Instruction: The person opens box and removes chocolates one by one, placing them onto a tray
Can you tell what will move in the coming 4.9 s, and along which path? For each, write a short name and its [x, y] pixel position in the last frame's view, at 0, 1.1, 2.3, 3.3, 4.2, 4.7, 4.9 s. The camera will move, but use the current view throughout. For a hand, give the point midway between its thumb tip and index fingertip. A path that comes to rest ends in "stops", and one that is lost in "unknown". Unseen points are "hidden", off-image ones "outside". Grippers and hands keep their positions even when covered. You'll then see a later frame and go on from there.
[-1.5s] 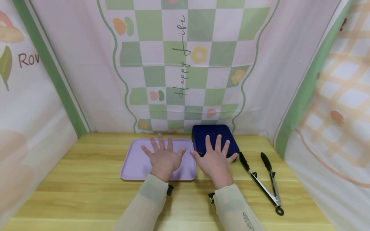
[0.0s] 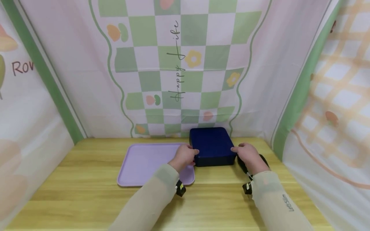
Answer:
navy blue box lid: [212, 142] [212, 142] [213, 141] [217, 149] [223, 182] [222, 189] [221, 190]
left hand: [203, 150] [202, 151] [202, 151] [204, 153] [206, 192] [207, 199] [211, 196]
right hand: [243, 146] [239, 149] [242, 150] [245, 159] [252, 191] [251, 195] [247, 196]

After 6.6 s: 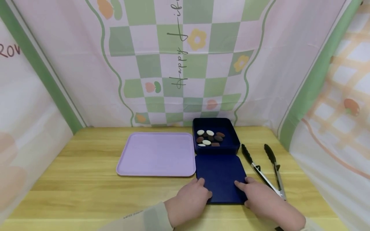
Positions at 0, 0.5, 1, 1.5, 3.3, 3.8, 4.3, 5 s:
black and steel tongs: [268, 173] [268, 173] [268, 173] [268, 173] [268, 167] [276, 154] [287, 151] [283, 148]
left hand: [214, 201] [218, 201] [201, 185] [151, 163] [147, 173] [149, 177] [149, 177] unknown
right hand: [247, 195] [249, 195] [259, 185] [281, 178] [284, 174] [297, 155] [311, 136] [295, 133]

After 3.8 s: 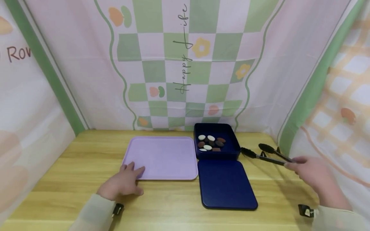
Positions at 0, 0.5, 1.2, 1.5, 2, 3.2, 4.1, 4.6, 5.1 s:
black and steel tongs: [276, 158] [288, 155] [284, 152] [290, 150] [298, 142] [250, 134] [235, 136] [237, 135] [244, 136]
right hand: [297, 161] [310, 142] [294, 139] [303, 141] [317, 135] [265, 127] [245, 130] [247, 130] [255, 130]

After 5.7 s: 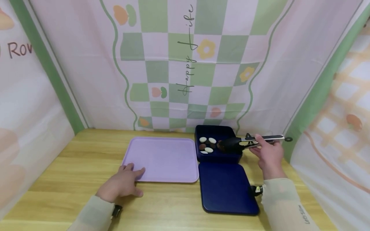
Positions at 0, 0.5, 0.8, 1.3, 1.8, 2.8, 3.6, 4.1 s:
black and steel tongs: [253, 141] [253, 140] [253, 139] [249, 132] [232, 123] [177, 129] [162, 132] [164, 128]
brown rectangular chocolate: [220, 144] [220, 140] [221, 137] [216, 129] [200, 121] [152, 134] [137, 142] [137, 142]
right hand: [268, 134] [272, 135] [270, 134] [264, 127] [248, 118] [193, 122] [175, 127] [179, 120]

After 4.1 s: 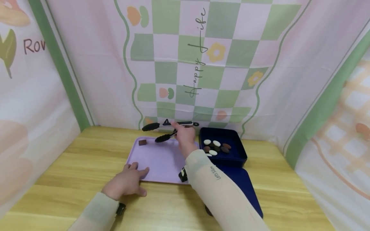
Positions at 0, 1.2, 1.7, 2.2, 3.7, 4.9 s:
black and steel tongs: [170, 128] [237, 121] [240, 125] [240, 128] [248, 126] [188, 128]
dark oval chocolate: [225, 150] [225, 150] [225, 150] [226, 148] [224, 141] [165, 135]
right hand: [185, 121] [251, 103] [255, 107] [253, 112] [270, 112] [214, 117]

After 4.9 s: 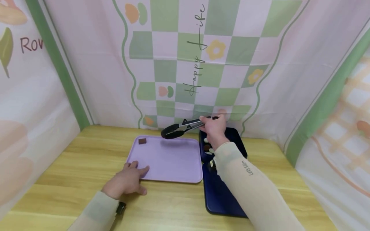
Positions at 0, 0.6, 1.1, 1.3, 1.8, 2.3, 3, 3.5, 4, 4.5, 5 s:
black and steel tongs: [188, 126] [184, 129] [185, 128] [186, 128] [186, 136] [194, 135] [241, 134] [236, 138] [233, 141] [236, 140] [240, 140]
dark oval chocolate: [165, 134] [161, 139] stops
white oval chocolate: [213, 151] [213, 151] [213, 151] [213, 151] [213, 151] [213, 151] [213, 151] [213, 151] [216, 152] [221, 152] [226, 153]
right hand: [214, 115] [205, 120] [207, 117] [206, 115] [195, 125] [207, 127] [259, 125] [250, 133] [244, 135] [247, 136] [249, 136]

